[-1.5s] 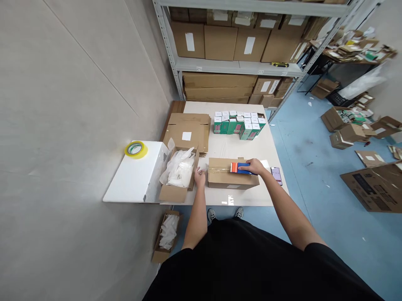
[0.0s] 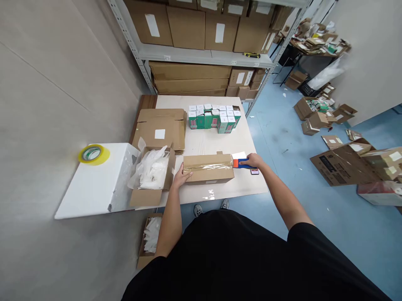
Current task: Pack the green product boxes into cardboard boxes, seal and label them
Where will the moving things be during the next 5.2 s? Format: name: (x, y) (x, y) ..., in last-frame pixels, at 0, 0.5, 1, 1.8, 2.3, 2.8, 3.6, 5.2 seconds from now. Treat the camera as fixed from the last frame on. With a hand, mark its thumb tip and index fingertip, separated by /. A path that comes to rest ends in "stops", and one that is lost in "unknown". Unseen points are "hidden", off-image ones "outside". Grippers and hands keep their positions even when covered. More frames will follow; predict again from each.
taped brown cardboard box: (209, 168) (212, 167) (233, 165) (213, 163) (199, 168) (202, 169) (204, 166) (212, 161)
orange and blue tape dispenser: (242, 163) (245, 166) (265, 169) (230, 156) (192, 156) (191, 161) (226, 154) (225, 156)
left hand: (193, 172)/(184, 162) (195, 163)/(190, 162) (215, 160)/(208, 157) (189, 159)/(187, 161) (182, 151)/(183, 148) (182, 159)/(184, 155) (183, 159)/(184, 155) (186, 153)/(182, 152)
right hand: (240, 164)/(249, 164) (241, 165)/(250, 168) (261, 165)/(267, 171) (230, 151)/(236, 157) (188, 151)/(199, 150) (186, 157)/(195, 152) (223, 153)/(231, 149) (225, 151)/(232, 154)

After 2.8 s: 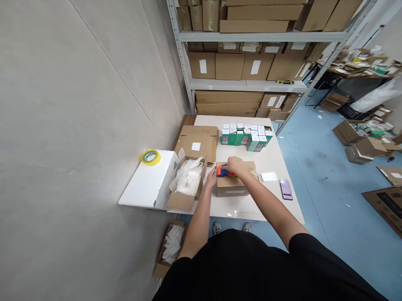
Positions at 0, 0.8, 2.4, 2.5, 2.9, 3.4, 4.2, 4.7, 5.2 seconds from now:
taped brown cardboard box: (235, 181) (236, 178) (239, 175) (237, 174) (234, 177) (235, 176) (249, 181) (247, 181) (245, 179)
orange and blue tape dispenser: (225, 171) (259, 169) (259, 171) (248, 168) (231, 168) (238, 167) (234, 175) (255, 176) (293, 182)
left hand: (216, 168)/(217, 166) (217, 169)/(217, 165) (220, 164)/(215, 163) (220, 162)/(217, 161) (220, 161)/(216, 159) (226, 160)/(223, 158) (225, 170)/(226, 172) stops
right hand: (221, 167)/(229, 164) (257, 167)/(264, 166) (259, 166)/(265, 171) (248, 164)/(255, 167) (232, 164)/(237, 166) (238, 163)/(245, 168) (233, 173)/(238, 171) (253, 174)/(261, 173) (292, 181)/(300, 182)

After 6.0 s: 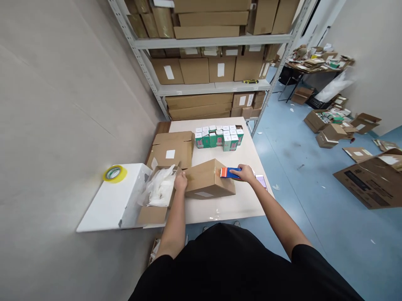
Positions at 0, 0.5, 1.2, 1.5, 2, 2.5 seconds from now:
taped brown cardboard box: (209, 180) (201, 181) (223, 182) (222, 182) (221, 181) (218, 180)
orange and blue tape dispenser: (231, 173) (213, 171) (218, 173) (218, 172) (241, 172) (252, 177)
left hand: (185, 172)/(185, 173) (198, 168)/(194, 171) (207, 174)/(206, 173) (207, 171)/(206, 173) stops
right hand: (231, 171)/(239, 174) (211, 168)/(219, 171) (216, 171)/(223, 167) (215, 170)/(222, 167) (240, 170)/(248, 168) (250, 174)/(257, 172)

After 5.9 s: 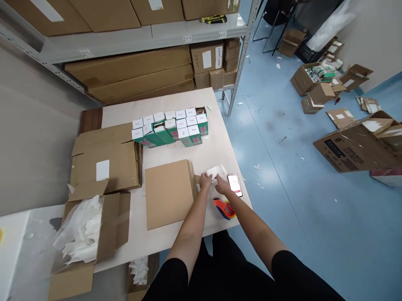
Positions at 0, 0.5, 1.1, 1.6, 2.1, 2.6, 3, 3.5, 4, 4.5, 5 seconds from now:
white shipping label: hidden hidden (200, 183) (185, 201) (158, 200) (151, 218) (91, 243) (85, 247) (95, 242) (111, 235) (113, 232)
stack of white labels: (215, 173) (214, 173) (212, 175) (209, 185) (217, 180) stops
left hand: (212, 174)/(207, 174) (209, 176)/(207, 172) (203, 182)/(203, 180) (180, 202)/(175, 204) (148, 207)/(147, 203) (156, 231)/(157, 220) (95, 261)/(106, 245) (87, 269)/(102, 250) (101, 259)/(108, 240) (103, 254)/(98, 235) (107, 252)/(99, 236)
right hand: (217, 187)/(214, 176) (220, 176)/(222, 172) (209, 192)/(202, 185) (200, 193)/(201, 192) (206, 183)/(203, 171) (152, 223)/(164, 221) (123, 254)/(130, 240) (114, 259)/(127, 248) (118, 256)/(130, 246) (136, 241)/(143, 236) (143, 241)/(149, 236)

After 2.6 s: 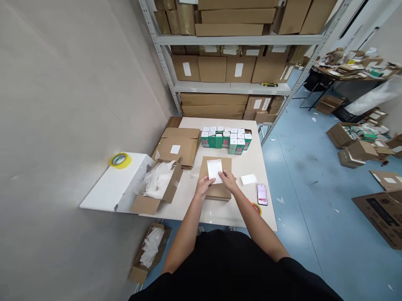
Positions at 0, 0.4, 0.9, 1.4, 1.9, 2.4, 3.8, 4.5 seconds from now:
white shipping label: (215, 171) (192, 165) (191, 164) (195, 164) (203, 164) (205, 162) (226, 168) (225, 169)
left hand: (217, 178)/(214, 176) (193, 172)/(193, 172) (192, 172)/(192, 172) (196, 172)/(194, 170) (199, 170)/(194, 164) (202, 169)/(196, 163) (221, 169)/(225, 170) (222, 168)/(222, 170)
right hand: (217, 171)/(220, 177) (206, 175)/(205, 174) (202, 175)/(204, 177) (204, 174)/(206, 176) (213, 172)/(214, 174) (216, 173)/(217, 175) (227, 173)/(226, 175) (229, 172)/(229, 173)

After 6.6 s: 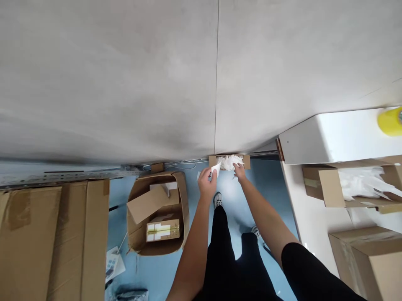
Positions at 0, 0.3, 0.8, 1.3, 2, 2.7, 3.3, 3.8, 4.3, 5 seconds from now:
taped brown cardboard box: (371, 263) (371, 263) (371, 263) (371, 263) (371, 263) (371, 263) (378, 256) (395, 246) outside outside
white shipping label: (215, 170) (232, 171) (350, 204) outside outside outside (401, 265) outside outside hidden
left hand: (215, 170)/(217, 170) (233, 173)/(234, 173) (340, 221)/(338, 217) outside outside (386, 254)/(388, 255) (393, 267)/outside outside outside outside
right hand: (234, 162)/(234, 163) (242, 176)/(238, 177) (366, 230)/(347, 230) outside outside (390, 273)/(398, 279) outside outside outside outside

